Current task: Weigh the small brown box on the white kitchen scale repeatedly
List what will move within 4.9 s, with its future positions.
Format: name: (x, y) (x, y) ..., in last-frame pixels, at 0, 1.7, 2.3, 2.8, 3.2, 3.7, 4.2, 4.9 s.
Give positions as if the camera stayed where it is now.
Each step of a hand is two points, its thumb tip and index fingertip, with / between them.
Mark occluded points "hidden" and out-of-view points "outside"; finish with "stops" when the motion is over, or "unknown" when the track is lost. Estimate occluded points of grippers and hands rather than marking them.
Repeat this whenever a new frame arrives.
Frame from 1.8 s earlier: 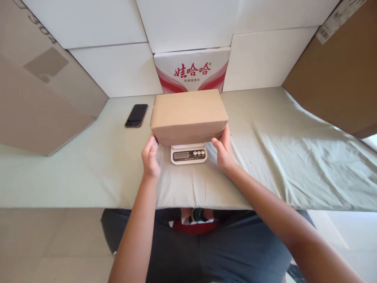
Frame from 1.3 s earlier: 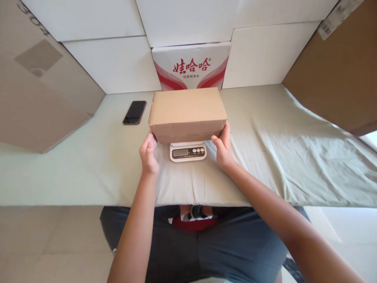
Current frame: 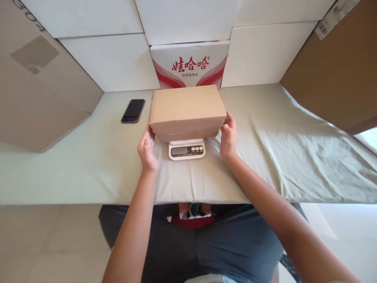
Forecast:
small brown cardboard box: (187, 113) (185, 95) (184, 97) (184, 97) (180, 84) (185, 111) stops
left hand: (147, 137)/(150, 122) (163, 109)/(163, 103) (155, 114)/(152, 104) (165, 114)/(165, 106) (159, 108)/(158, 97) (160, 140)/(155, 125) (161, 141)/(158, 126) (160, 138)/(153, 124)
right hand: (223, 124)/(225, 112) (206, 100)/(207, 94) (210, 100)/(209, 95) (201, 102)/(200, 96) (203, 100)/(202, 88) (210, 132)/(210, 114) stops

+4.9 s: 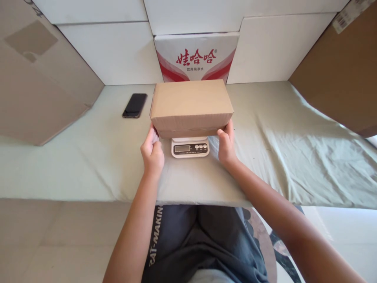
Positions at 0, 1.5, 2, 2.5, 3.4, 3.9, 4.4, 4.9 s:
small brown cardboard box: (191, 108) (191, 109) (191, 108) (197, 101) (191, 82) (190, 93) (190, 93) (189, 88)
left hand: (163, 135)/(155, 119) (145, 130)/(146, 118) (147, 129)/(150, 118) (146, 120)/(163, 113) (153, 97)/(166, 90) (156, 99)/(167, 98) (153, 100)/(163, 97) (152, 100)/(161, 95)
right hand: (218, 130)/(217, 113) (228, 120)/(222, 110) (234, 119)/(223, 111) (236, 115)/(224, 102) (213, 100)/(215, 86) (209, 106)/(209, 94) (211, 107)/(212, 96) (208, 106)/(208, 90)

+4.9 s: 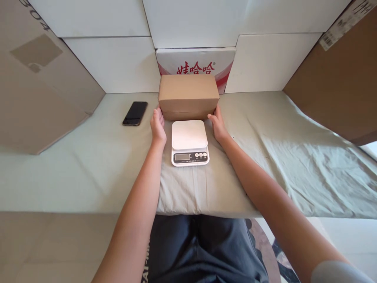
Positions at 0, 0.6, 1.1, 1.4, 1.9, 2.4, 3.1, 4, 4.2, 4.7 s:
small brown cardboard box: (188, 97) (193, 113) (192, 119) stops
left hand: (153, 109)/(162, 104) (144, 136)/(156, 125) (147, 143)/(154, 133) (146, 143)/(154, 133) (145, 142)/(155, 132) (145, 142)/(155, 132) (132, 136)/(146, 126) (136, 134)/(151, 127) (139, 132)/(152, 129) (146, 131)/(145, 147)
right hand: (208, 115)/(208, 100) (220, 135)/(220, 120) (219, 136)/(224, 127) (220, 135)/(223, 127) (220, 135)/(224, 128) (221, 134)/(223, 127) (236, 125)/(230, 123) (229, 122)/(225, 127) (230, 121)/(225, 128) (228, 119)/(235, 137)

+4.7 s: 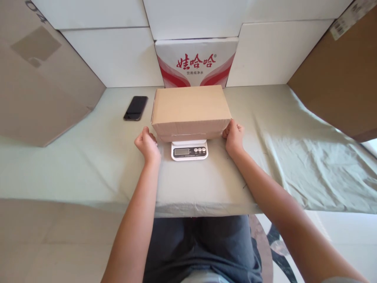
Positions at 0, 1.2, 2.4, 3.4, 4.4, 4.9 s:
small brown cardboard box: (191, 113) (191, 113) (193, 114) (190, 93) stops
left hand: (147, 126)/(146, 141) (150, 131)/(150, 122) (148, 128)/(152, 120) (157, 102)/(165, 100) (156, 103)/(165, 99) (157, 101)/(166, 98)
right hand: (228, 115)/(234, 132) (236, 121)/(228, 113) (211, 149)/(218, 140) (205, 112)/(211, 106) (192, 151)/(196, 119) (219, 120)/(225, 106)

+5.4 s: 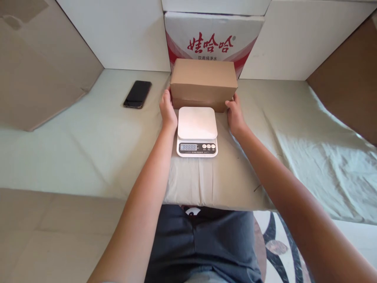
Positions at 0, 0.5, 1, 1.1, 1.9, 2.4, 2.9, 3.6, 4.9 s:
small brown cardboard box: (203, 84) (204, 84) (203, 76) (203, 68) (203, 104) stops
left hand: (164, 88)/(173, 83) (161, 85)/(176, 87) (160, 81)/(169, 77) (154, 83)/(162, 77) (154, 127)/(158, 115) (158, 127)/(160, 114) (148, 122)/(151, 107) (137, 105)/(151, 94) (140, 107)/(156, 95)
right hand: (226, 101)/(228, 86) (221, 99)/(225, 86) (222, 95)/(232, 74) (226, 94)/(238, 68) (224, 137)/(234, 108) (226, 132)/(235, 108) (256, 122)/(250, 106) (260, 115)/(244, 112) (249, 120)/(245, 112)

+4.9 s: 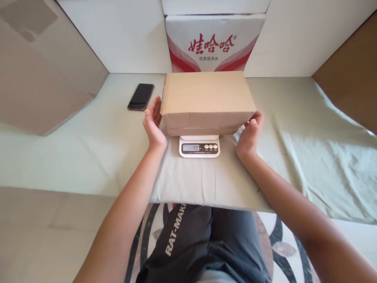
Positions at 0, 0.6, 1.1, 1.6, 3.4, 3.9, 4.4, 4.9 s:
small brown cardboard box: (207, 104) (207, 104) (207, 104) (206, 103) (200, 84) (201, 75) (207, 97) (208, 105)
left hand: (144, 109)/(159, 97) (147, 115)/(157, 104) (154, 118)/(156, 104) (161, 122)/(165, 113) (167, 91)/(171, 88) (169, 90)/(173, 82) (166, 136)/(161, 112) (169, 136)/(165, 117)
right hand: (251, 119)/(247, 111) (245, 125)/(245, 108) (243, 124)/(239, 105) (242, 120)/(232, 109) (224, 93)/(222, 85) (224, 86)/(221, 78) (239, 130)/(240, 102) (235, 133)/(239, 110)

